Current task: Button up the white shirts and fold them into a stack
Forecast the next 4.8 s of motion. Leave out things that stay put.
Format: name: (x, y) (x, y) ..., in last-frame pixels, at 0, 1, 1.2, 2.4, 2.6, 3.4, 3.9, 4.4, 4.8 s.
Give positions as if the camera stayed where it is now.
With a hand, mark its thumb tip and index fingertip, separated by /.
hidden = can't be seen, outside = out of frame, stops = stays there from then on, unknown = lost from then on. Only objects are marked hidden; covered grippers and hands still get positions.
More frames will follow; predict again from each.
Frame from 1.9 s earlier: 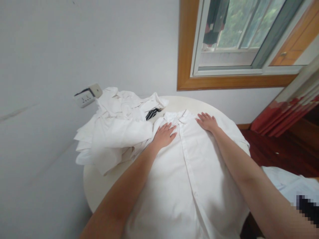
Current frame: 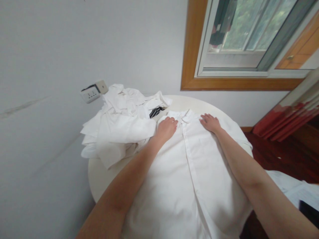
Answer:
left hand: (176, 126)/(177, 124) (136, 117)/(131, 115) (143, 111)/(140, 109) (175, 131)/(178, 124) (164, 128)/(166, 127) (162, 140)/(166, 140) (156, 156)/(161, 152) (163, 121)/(161, 118) (157, 119)/(155, 115)

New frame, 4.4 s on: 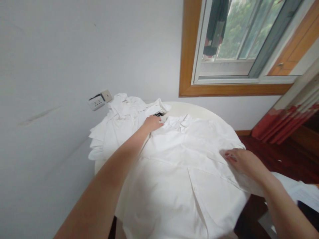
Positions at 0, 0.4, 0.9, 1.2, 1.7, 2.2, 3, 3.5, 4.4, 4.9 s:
left hand: (162, 125)/(160, 122) (157, 123)/(155, 120) (156, 115)/(152, 117) (153, 123)/(152, 118) (152, 128)/(152, 122) (159, 139)/(157, 131) (156, 138)/(157, 133) stops
right hand: (228, 156)/(226, 157) (232, 158)/(225, 156) (235, 158)/(228, 159) (234, 158)/(228, 158) (232, 157)/(227, 157) (234, 157)/(228, 156) (187, 144)/(182, 142) (160, 149)/(163, 139) (211, 162)/(209, 150) (218, 165)/(216, 153)

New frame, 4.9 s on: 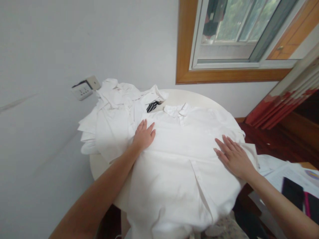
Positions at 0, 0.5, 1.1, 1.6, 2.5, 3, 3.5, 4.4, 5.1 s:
left hand: (154, 130)/(154, 123) (155, 127)/(153, 119) (164, 122)/(164, 115) (163, 118)/(161, 113) (165, 126)/(164, 120) stops
right hand: (219, 152)/(217, 141) (218, 152)/(217, 141) (218, 153)/(217, 141) (218, 152)/(216, 140) (221, 123)/(219, 124) (221, 109)/(220, 108) (218, 99)/(218, 101) (214, 110)/(216, 108) (222, 103)/(222, 105)

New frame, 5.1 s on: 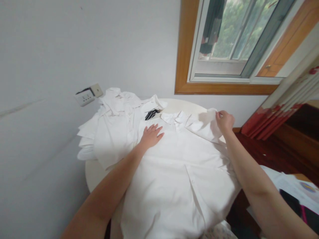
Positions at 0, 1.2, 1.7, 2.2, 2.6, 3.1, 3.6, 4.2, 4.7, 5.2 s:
white button-up shirt: (182, 166) (182, 168) (182, 173) (181, 176) (182, 176) (183, 174) (184, 172) stops
left hand: (163, 134)/(162, 127) (155, 149)/(154, 141) (154, 146)/(155, 138) (148, 158)/(153, 163) (151, 176)/(144, 185) (147, 181)/(152, 175) (136, 180)/(141, 175) (138, 176)/(141, 164) (135, 179)/(138, 166) (153, 175)/(158, 165)
right hand: (217, 114)/(217, 116) (212, 129)/(217, 128) (200, 138)/(203, 140) (161, 194)/(167, 185) (192, 124)/(189, 125) (191, 120)/(189, 120) (204, 116)/(204, 115) (207, 124)/(212, 127) (210, 124)/(213, 125) (196, 130)/(195, 126)

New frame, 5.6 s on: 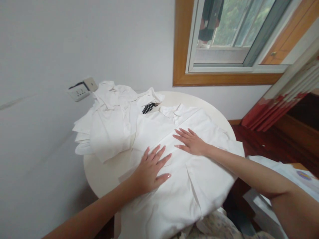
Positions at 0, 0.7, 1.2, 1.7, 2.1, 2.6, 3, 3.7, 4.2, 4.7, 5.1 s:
white button-up shirt: (181, 163) (183, 162) (181, 163) (181, 164) (181, 163) (181, 162) (178, 147) (179, 166) (177, 169) (176, 166) (175, 167)
left hand: (168, 175)/(172, 156) (167, 176)/(171, 158) (176, 144)/(178, 135) (167, 133)/(168, 125) (149, 119)/(151, 111) (148, 119)/(150, 115) (143, 92)/(144, 93) (145, 140)/(152, 136) (152, 145)/(155, 138) (168, 129)/(169, 123) (159, 127)/(157, 120)
right hand: (179, 147)/(174, 136) (203, 118)/(204, 113) (190, 118)/(191, 114) (196, 115)/(198, 111) (200, 112)/(200, 106) (201, 109)/(198, 106) (208, 89)/(208, 89) (211, 136)/(199, 129) (204, 140)/(196, 136) (170, 127)/(169, 121) (194, 120)/(195, 115)

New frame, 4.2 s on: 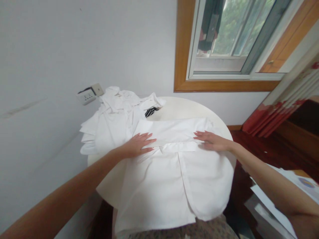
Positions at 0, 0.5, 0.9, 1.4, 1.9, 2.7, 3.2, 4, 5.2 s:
white button-up shirt: (176, 169) (175, 168) (174, 168) (176, 169) (176, 168) (180, 151) (179, 151) (179, 158) (182, 148)
left hand: (152, 146)/(156, 140) (167, 131)/(169, 125) (159, 129)/(158, 123) (152, 126)/(151, 123) (166, 142)/(167, 134) (166, 133)/(167, 130) (153, 168)/(158, 155) (145, 223)/(152, 187) (145, 161)/(146, 159)
right hand: (202, 142)/(194, 138) (169, 130)/(169, 124) (193, 123)/(195, 118) (206, 122)/(206, 118) (186, 141)/(185, 133) (188, 132)/(186, 127) (177, 167)/(171, 154) (187, 196)/(177, 182) (189, 206)/(185, 174)

